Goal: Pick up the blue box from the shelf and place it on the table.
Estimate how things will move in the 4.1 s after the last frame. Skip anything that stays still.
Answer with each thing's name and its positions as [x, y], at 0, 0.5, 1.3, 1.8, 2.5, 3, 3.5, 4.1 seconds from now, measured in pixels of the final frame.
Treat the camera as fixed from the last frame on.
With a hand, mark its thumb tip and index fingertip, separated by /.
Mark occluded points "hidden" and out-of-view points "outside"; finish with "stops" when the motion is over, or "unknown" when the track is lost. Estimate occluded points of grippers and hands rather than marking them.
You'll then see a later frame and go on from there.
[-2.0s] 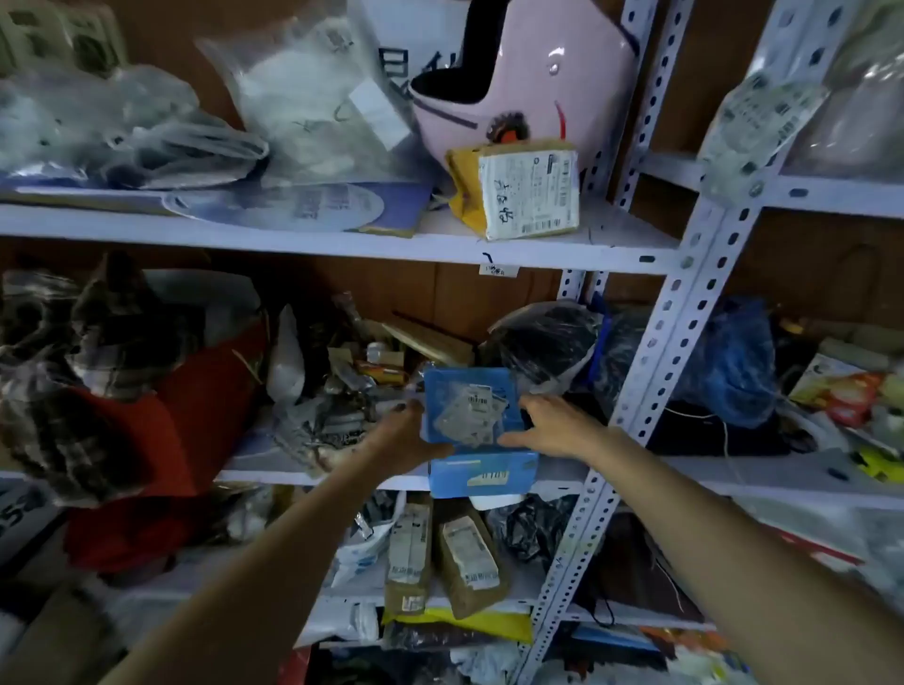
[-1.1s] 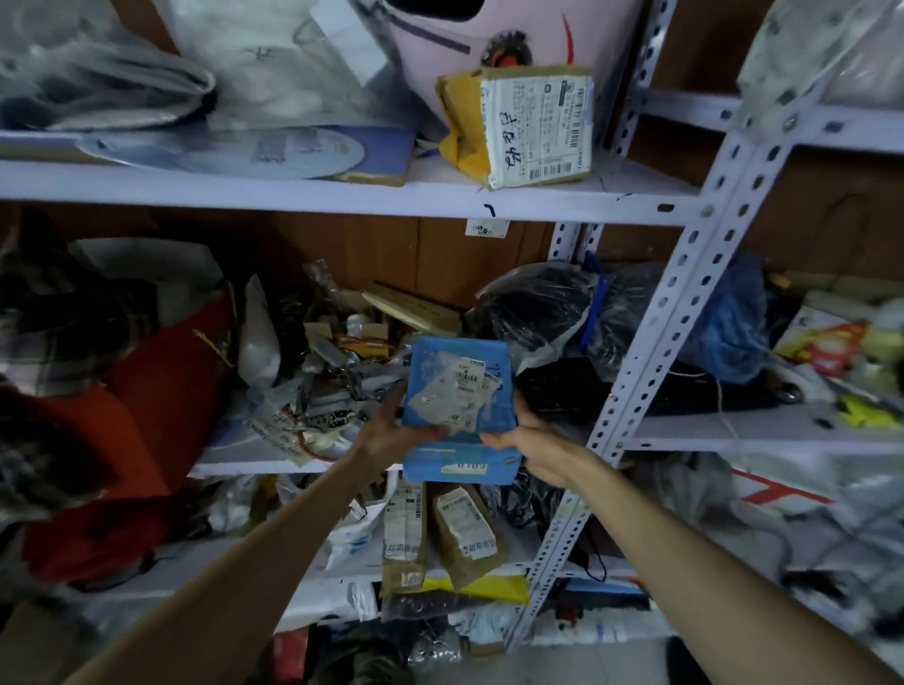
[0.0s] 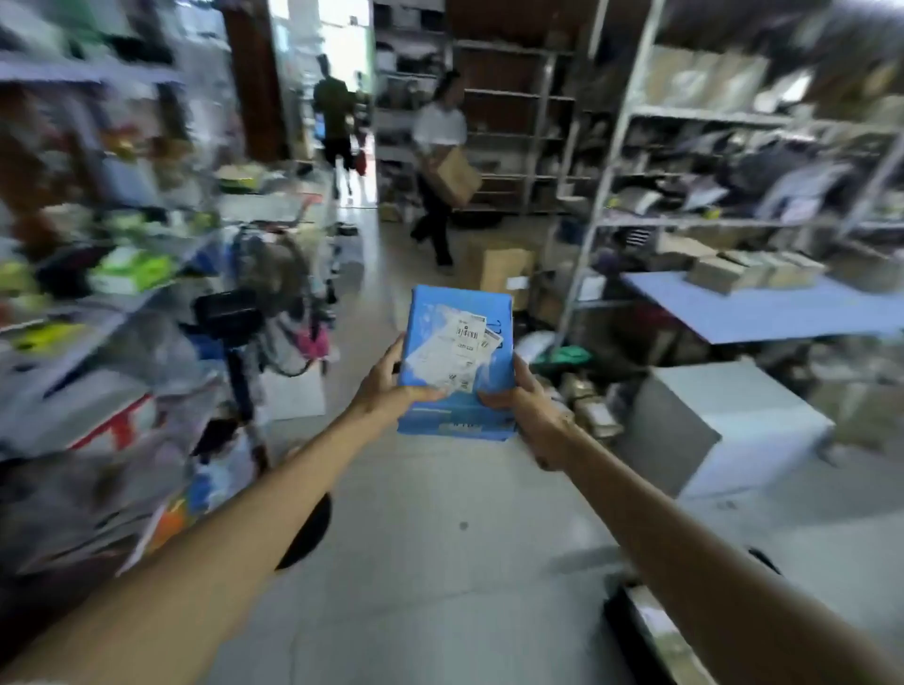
blue box: [458, 362] [633, 342] [754, 311] [836, 300] outside outside outside outside
left hand: [450, 399]/[431, 335] [612, 356]/[602, 312] [726, 312]/[742, 289] [810, 299]/[826, 284] outside outside outside outside
right hand: [474, 400]/[483, 351] [634, 375]/[659, 352] [750, 333]/[778, 319] [833, 317]/[863, 307] outside outside outside outside

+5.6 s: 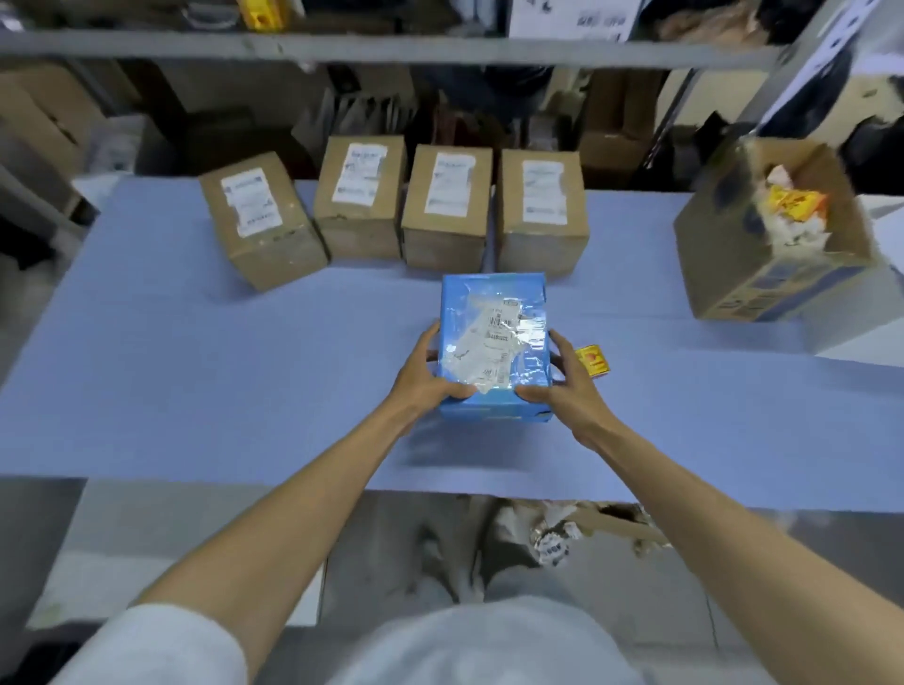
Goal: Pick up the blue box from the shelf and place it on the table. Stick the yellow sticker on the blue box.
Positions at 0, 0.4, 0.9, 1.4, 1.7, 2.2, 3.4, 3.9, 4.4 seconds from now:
blue box: [494, 345] [491, 346] [478, 340] [480, 345] [478, 332] stops
yellow fragile sticker: [592, 362] [592, 362] [592, 362] [592, 362] [592, 362] hidden [540, 292] [492, 299] [500, 304]
left hand: [476, 393]/[447, 324] [472, 397]/[442, 334] [458, 376]/[430, 330] [458, 372]/[435, 326] [458, 356]/[435, 313] [457, 352]/[436, 313] [474, 301]/[469, 282] [473, 292]/[471, 289] [479, 298]/[478, 298]
right hand: [513, 392]/[541, 331] [510, 382]/[539, 336] [497, 378]/[529, 324] [500, 381]/[531, 327] [500, 365]/[527, 312] [534, 337]/[540, 311] [546, 296]/[546, 299] [493, 303]/[499, 298] [495, 297]/[495, 299]

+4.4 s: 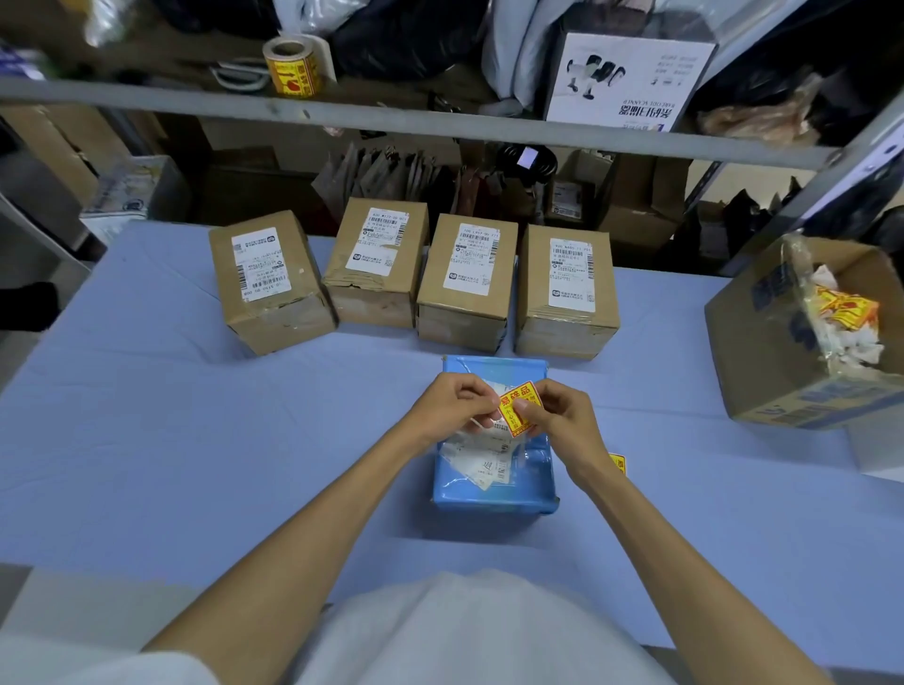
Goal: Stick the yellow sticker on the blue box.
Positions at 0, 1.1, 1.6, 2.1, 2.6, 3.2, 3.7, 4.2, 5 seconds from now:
yellow fragile sticker: [521, 408] [503, 412] [499, 406] [511, 390] [508, 394] [508, 402] [496, 392] [499, 409] [493, 463]
left hand: [498, 401]/[497, 402] [501, 404]/[502, 407] [514, 377]/[499, 398] [454, 382]/[450, 382] [460, 385]/[475, 380] [523, 400]/[509, 393] [488, 386]/[483, 383] [490, 402]/[483, 400] [484, 452]/[458, 429]
right hand: [516, 400]/[516, 403] [500, 403]/[497, 404] [508, 386]/[500, 392] [537, 387]/[528, 391] [534, 390]/[524, 393] [516, 389]/[514, 403] [522, 392]/[522, 384] [519, 407]/[518, 405] [509, 462]/[532, 446]

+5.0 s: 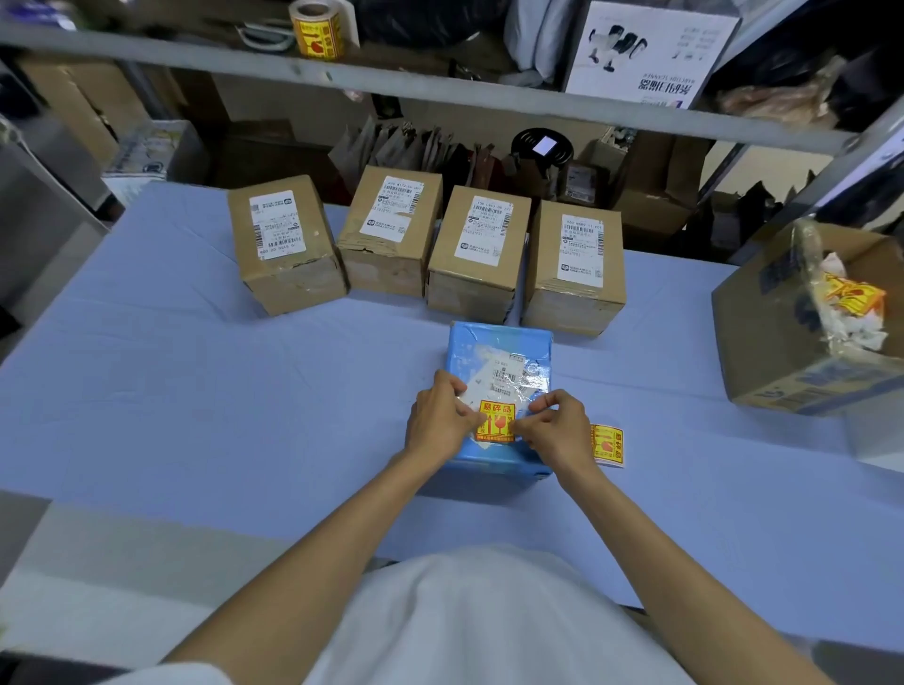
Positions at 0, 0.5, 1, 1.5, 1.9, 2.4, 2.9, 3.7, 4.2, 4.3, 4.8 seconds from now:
white sticker backing paper: hidden hidden hidden hidden [485, 371] [505, 344] [515, 325] [524, 302] hidden hidden hidden
left hand: [486, 413]/[462, 390] [488, 418]/[461, 389] [490, 431]/[481, 376] [483, 434]/[473, 377] [477, 368]/[491, 353] [507, 341]/[513, 339] [517, 321]/[518, 317] [522, 304]/[517, 296] [611, 294]/[609, 289] [664, 304]/[670, 294] [855, 284]/[847, 283]
right hand: [510, 424]/[533, 409] [512, 433]/[527, 415] [493, 441]/[496, 414] [517, 437]/[511, 420] [498, 382]/[494, 351] [506, 345]/[504, 339] [516, 330]/[521, 326] [525, 297]/[525, 297] [628, 297]/[623, 294] [677, 306]/[674, 308] outside

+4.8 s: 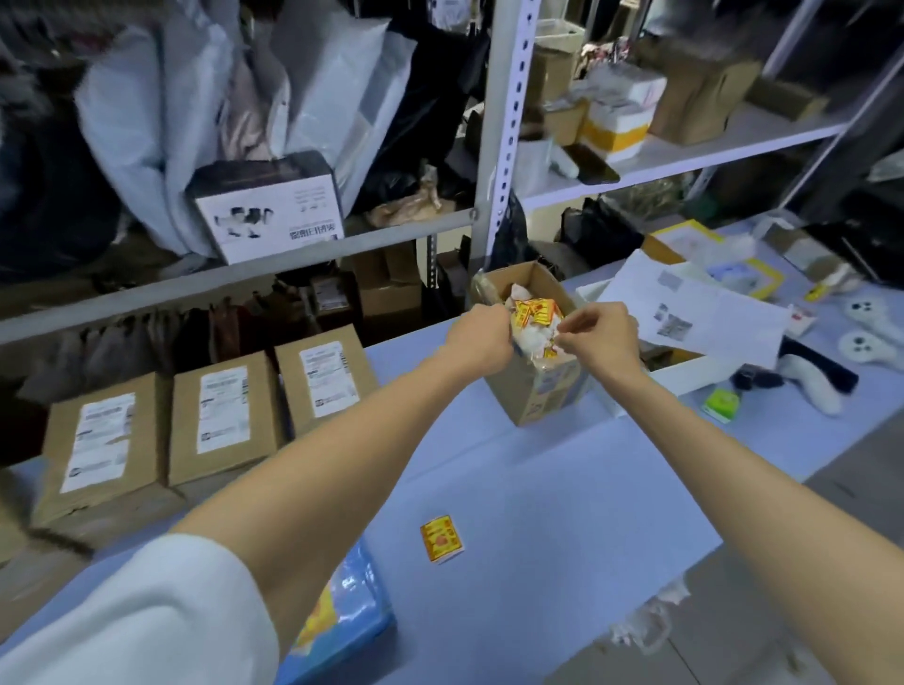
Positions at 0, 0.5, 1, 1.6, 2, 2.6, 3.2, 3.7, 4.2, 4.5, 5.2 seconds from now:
blue box: [336, 614] [336, 614] [336, 614] [301, 584] [302, 584] [415, 470] [430, 357] [360, 386] [384, 389] [391, 380] [393, 380]
yellow fragile sticker: [316, 617] [316, 617] [316, 617] [309, 613] [308, 614] [416, 500] [435, 372] [368, 399] [390, 403] [394, 392] [394, 392]
left hand: [499, 336]/[499, 333] [469, 337]/[472, 336] [301, 477]/[314, 469] [282, 643]/[242, 609] [283, 638]/[245, 593] [395, 516]/[361, 466] [413, 378]/[391, 355] [333, 407]/[322, 389] [358, 411]/[347, 394] [362, 396]/[351, 381] [326, 394]/[312, 358]
right hand: [557, 338]/[557, 330] [538, 328]/[530, 327] [352, 434]/[354, 431] [317, 616]/[337, 531] [320, 621]/[346, 536] [428, 505]/[456, 440] [441, 370]/[454, 335] [373, 397]/[385, 362] [395, 397]/[412, 361] [399, 387]/[418, 355] [397, 378]/[386, 339]

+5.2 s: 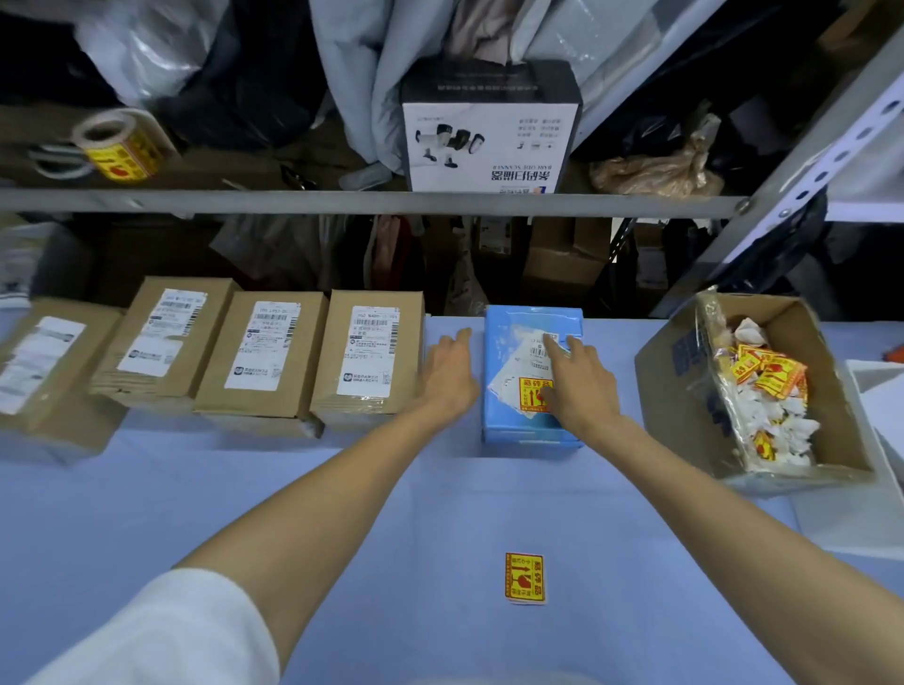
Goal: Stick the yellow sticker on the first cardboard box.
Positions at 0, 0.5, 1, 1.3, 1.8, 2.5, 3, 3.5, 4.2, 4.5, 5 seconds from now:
cardboard box with white shipping label: [369, 357] [369, 357] [365, 357] [369, 356] [378, 414] [376, 543] [375, 589] stops
left hand: [465, 374]/[464, 326] [325, 394]/[318, 360] [340, 369]/[321, 353] [352, 376]/[323, 326] [359, 439]/[340, 390] [349, 585]/[325, 497] [332, 638]/[312, 535] [334, 637]/[318, 533] [343, 607]/[324, 532] stops
right hand: [548, 385]/[552, 334] [426, 398]/[420, 356] [385, 397]/[431, 337] [387, 395]/[426, 327] [382, 445]/[431, 377] [385, 568]/[439, 489] [394, 623]/[435, 527] [402, 626]/[441, 532] [529, 597]/[528, 557] [517, 593]/[534, 561] [538, 581]/[547, 574]

